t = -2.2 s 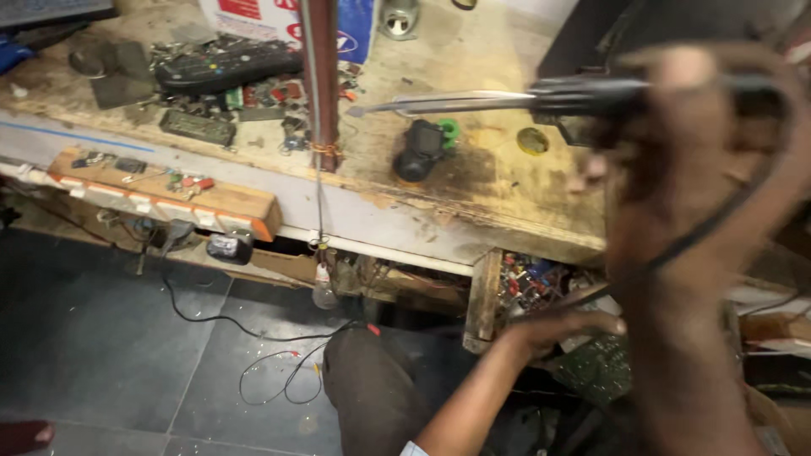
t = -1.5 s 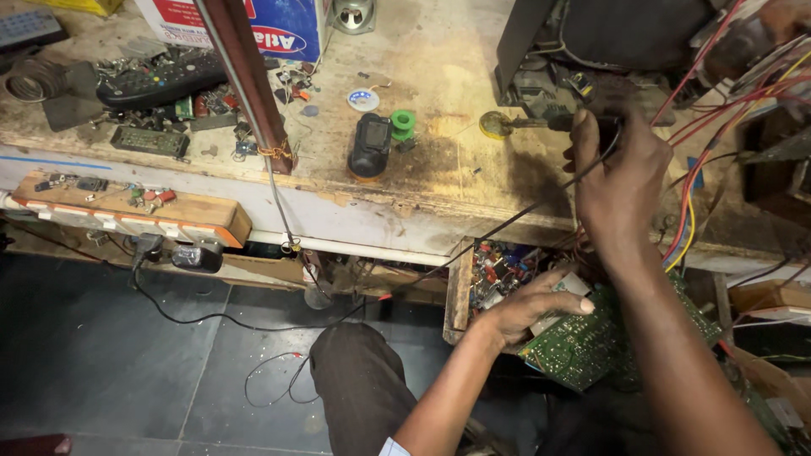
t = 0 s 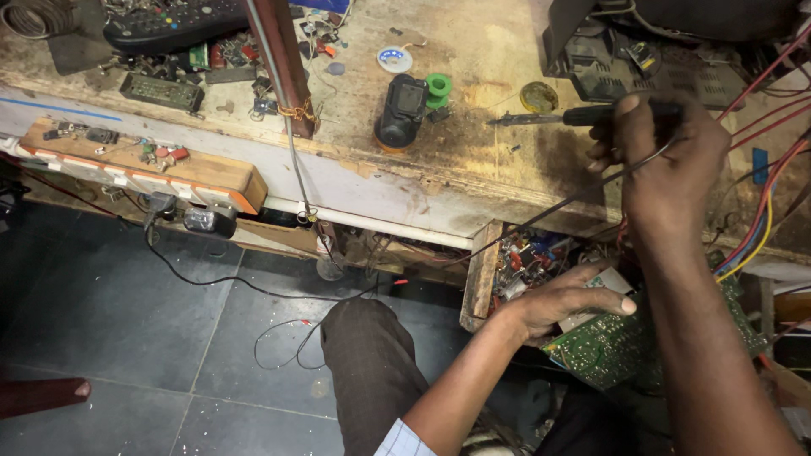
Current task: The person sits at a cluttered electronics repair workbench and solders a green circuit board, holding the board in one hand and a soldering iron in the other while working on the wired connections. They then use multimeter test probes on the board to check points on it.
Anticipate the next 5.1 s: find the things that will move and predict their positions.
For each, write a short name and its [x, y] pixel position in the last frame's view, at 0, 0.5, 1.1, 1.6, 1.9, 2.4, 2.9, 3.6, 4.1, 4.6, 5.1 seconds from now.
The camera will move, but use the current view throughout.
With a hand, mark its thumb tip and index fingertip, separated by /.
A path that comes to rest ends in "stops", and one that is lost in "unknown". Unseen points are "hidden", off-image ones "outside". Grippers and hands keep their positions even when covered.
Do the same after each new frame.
black-handled soldering iron: [580, 117] [579, 115] [565, 119] [563, 118] [560, 117] [559, 116] [552, 119] [554, 124] [576, 113] [578, 113] [569, 114]
right hand: [632, 100]/[621, 115] [635, 91]/[626, 112] [624, 91]/[606, 115] [621, 92]/[605, 117] [617, 89]/[602, 112] [616, 91]/[600, 114] [609, 93]/[590, 117] [612, 98]/[595, 121] [640, 91]/[621, 119] [641, 95]/[621, 117] [626, 91]/[609, 112]

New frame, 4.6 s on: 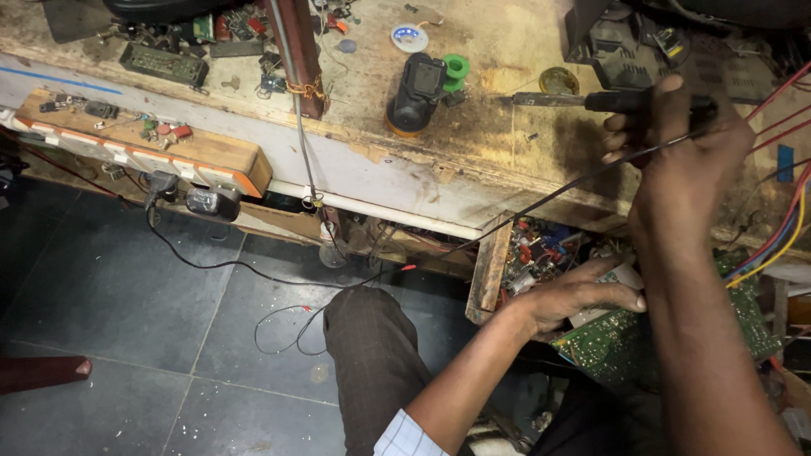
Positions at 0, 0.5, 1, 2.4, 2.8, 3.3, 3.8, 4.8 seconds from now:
black-handled soldering iron: [599, 101] [590, 101] [591, 103] [724, 305] [767, 384] [719, 361] [716, 359] [709, 360]
green circuit board with colored wires: [648, 329] [647, 328] [648, 329] [616, 323] [619, 310] [612, 304] [608, 303] [633, 306]
left hand: [637, 307]/[629, 253] [636, 305]/[633, 253] [634, 304]/[632, 257] [592, 299]/[605, 272] [567, 280]/[587, 247] [556, 275]/[580, 239] [553, 272]/[575, 240] [582, 276]/[605, 239]
right hand: [670, 83]/[646, 107] [654, 78]/[633, 100] [659, 83]/[635, 106] outside/[799, 329] outside [799, 402]/[759, 386] [797, 400]/[756, 381] [789, 398]/[752, 382]

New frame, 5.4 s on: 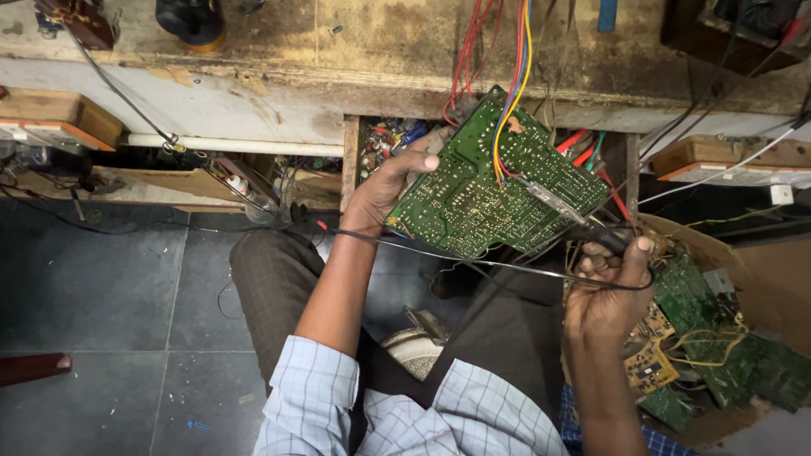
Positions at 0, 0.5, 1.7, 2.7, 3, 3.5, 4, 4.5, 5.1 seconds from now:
black-handled soldering iron: [587, 224] [584, 225] [587, 229] [584, 229] [582, 228] [579, 230] [577, 233] stops
right hand: [647, 242]/[622, 237] [643, 241]/[619, 237] [653, 248]/[622, 242] [649, 253]/[621, 247] [647, 252]/[617, 245] [641, 254]/[616, 244] [637, 255]/[612, 248] [645, 266]/[615, 259] [639, 273]/[621, 262]

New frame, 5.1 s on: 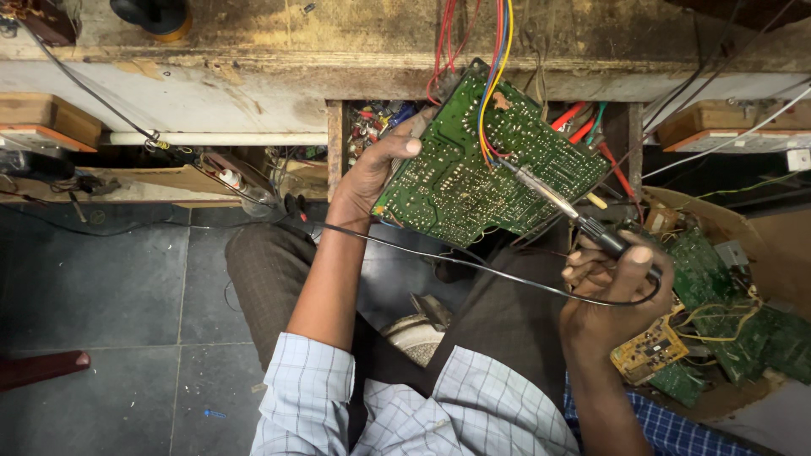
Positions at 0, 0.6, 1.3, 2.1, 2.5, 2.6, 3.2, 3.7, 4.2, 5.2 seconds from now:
black-handled soldering iron: [577, 218] [596, 222] [647, 217] [643, 194] [651, 185] [668, 176] [726, 115] [712, 79] [709, 79] [713, 99]
green circuit board with colored wires: [483, 162] [481, 167] [472, 173] [481, 168] [479, 170] [480, 169] [480, 172] [482, 173] [482, 173] [502, 170]
left hand: [416, 148]/[460, 113] [411, 148]/[455, 113] [400, 152]/[444, 118] [412, 151]/[456, 112] [413, 152]/[457, 117] [412, 153]/[459, 116] [416, 155]/[458, 121] [418, 156]/[458, 127] [417, 157]/[454, 125] [435, 155]/[461, 126]
right hand: [642, 253]/[623, 241] [679, 253]/[639, 245] [686, 219]/[650, 220] [709, 222]/[676, 216] [717, 213]/[683, 201] [728, 208]/[702, 192] [799, 128]/[765, 136] [790, 74]/[761, 95] [786, 70]/[758, 89] [796, 104]/[743, 123]

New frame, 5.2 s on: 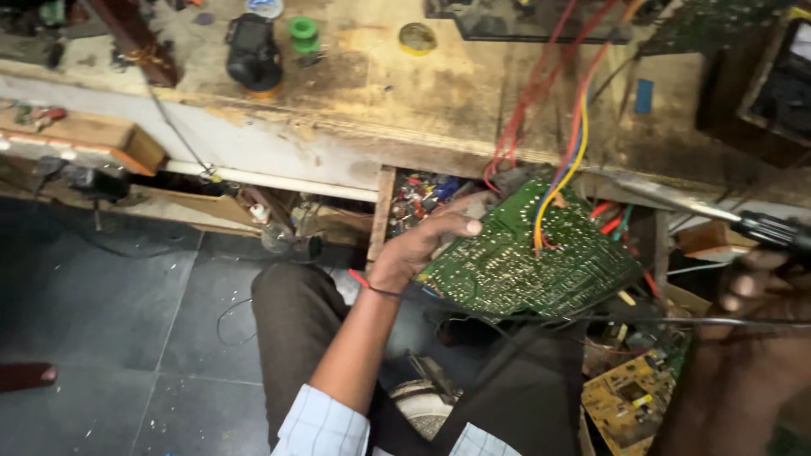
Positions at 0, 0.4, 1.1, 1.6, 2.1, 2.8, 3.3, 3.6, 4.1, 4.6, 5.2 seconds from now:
black-handled soldering iron: [745, 224] [466, 72] outside outside outside outside outside outside [390, 3] [529, 129] [715, 297]
left hand: [472, 227]/[495, 202] [485, 224]/[508, 200] [490, 222]/[513, 208] [493, 222]/[511, 212] [498, 222]/[518, 208] [499, 221]/[521, 205] [497, 221]/[521, 207] [498, 221]/[521, 205] [497, 220]/[520, 206] [492, 222]/[512, 197] [473, 223]/[509, 200]
right hand: outside/[772, 251] [522, 33]/[512, 68] outside outside outside outside outside outside outside outside outside/[752, 330]

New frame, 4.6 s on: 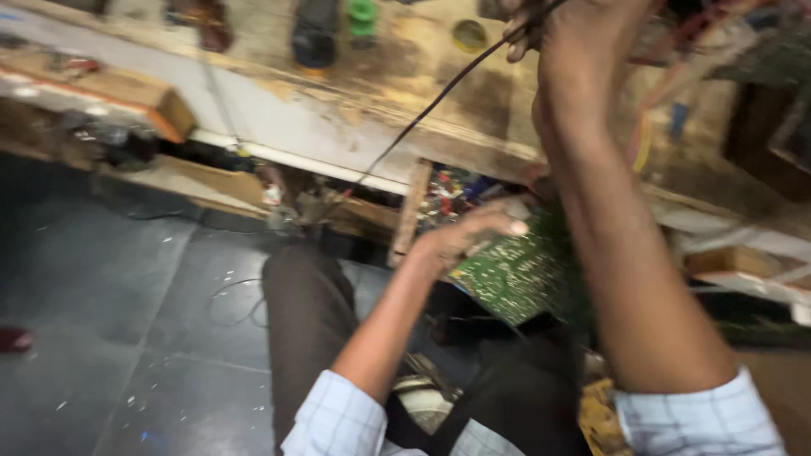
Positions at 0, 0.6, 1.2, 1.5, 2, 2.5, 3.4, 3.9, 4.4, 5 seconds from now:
black-handled soldering iron: [573, 139] [732, 319] [662, 310] [657, 308] [648, 322] [642, 320] [631, 312] [629, 312] [627, 314] [626, 318]
left hand: [516, 226]/[533, 205] [503, 226]/[535, 207] stops
right hand: outside outside/[765, 353] [730, 335]/[698, 328] [726, 338]/[690, 332] [699, 358]/[679, 344] [697, 351]/[667, 337] [683, 348]/[655, 333] [682, 347]/[652, 332] [681, 348]/[652, 334] [675, 357]/[655, 335]

